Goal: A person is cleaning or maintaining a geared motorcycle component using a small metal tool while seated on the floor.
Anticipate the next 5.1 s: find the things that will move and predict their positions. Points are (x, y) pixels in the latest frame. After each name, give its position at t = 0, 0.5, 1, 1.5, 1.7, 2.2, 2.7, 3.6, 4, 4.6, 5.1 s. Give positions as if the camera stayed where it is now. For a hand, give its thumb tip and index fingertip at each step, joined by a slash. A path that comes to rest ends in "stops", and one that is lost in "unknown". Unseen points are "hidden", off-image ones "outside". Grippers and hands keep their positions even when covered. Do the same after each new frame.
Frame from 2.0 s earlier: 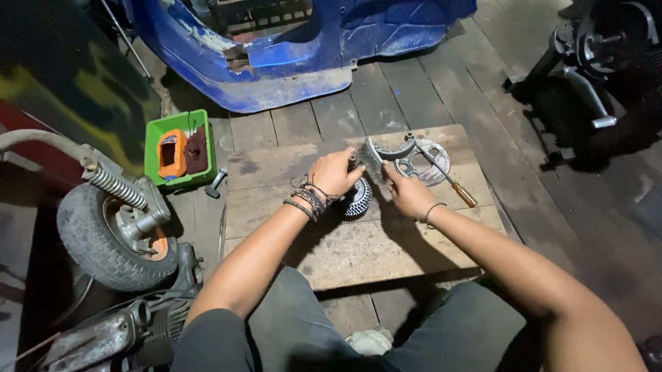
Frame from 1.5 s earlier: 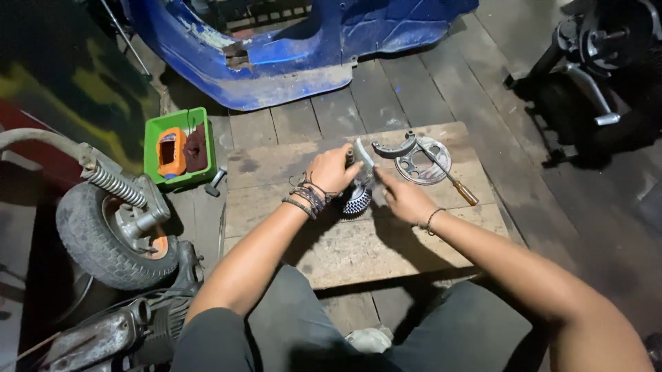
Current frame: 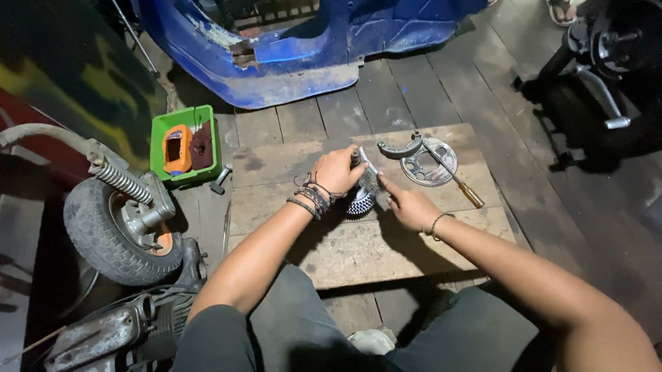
wire brush: (372, 170) (374, 157) (374, 163) (379, 162) (377, 159) (374, 160) (385, 155) (371, 165) (372, 162) stops
right hand: (390, 203)/(381, 179) (390, 188)/(382, 164) (392, 197)/(383, 173) (395, 189)/(387, 167) (394, 192)/(386, 169) (393, 191)/(385, 170) (400, 184)/(393, 160) (389, 195)/(381, 174) (391, 191)/(380, 169) stops

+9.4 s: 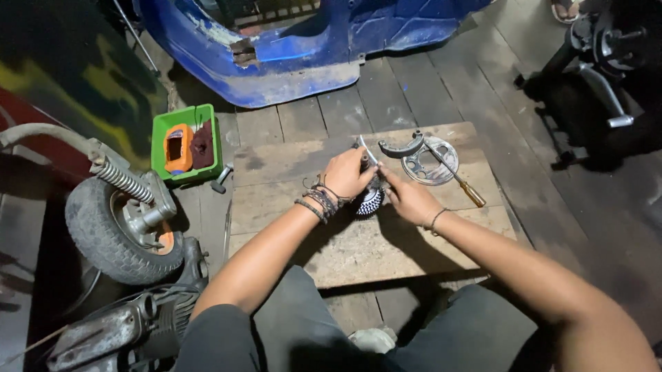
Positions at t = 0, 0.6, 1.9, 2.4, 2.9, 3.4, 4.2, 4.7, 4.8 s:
wire brush: (373, 161) (376, 147) (379, 148) (373, 155) (368, 161) (381, 152) (381, 156) (385, 155) (375, 173)
right hand: (388, 195)/(382, 170) (394, 185)/(386, 158) (396, 180)/(387, 153) (389, 191)/(381, 165) (387, 193)/(378, 171) (398, 183)/(392, 159) (401, 188)/(391, 162) (406, 189)/(396, 164) (390, 201)/(381, 180)

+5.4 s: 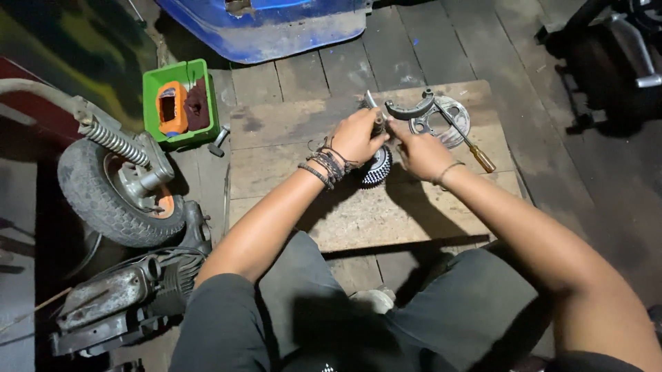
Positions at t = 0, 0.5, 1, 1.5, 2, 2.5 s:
wire brush: (376, 110) (393, 118) (392, 148) (387, 140) (381, 125) (374, 113)
left hand: (386, 140)/(379, 114) (384, 137)/(377, 111) (377, 130)/(368, 104) (383, 135)/(375, 108) (377, 135)/(371, 110) (382, 140)/(379, 117)
right hand: (399, 153)/(391, 128) (414, 152)/(404, 129) (422, 175)/(410, 163) (406, 165)/(393, 147) (401, 153)/(390, 134) (392, 157)/(388, 134)

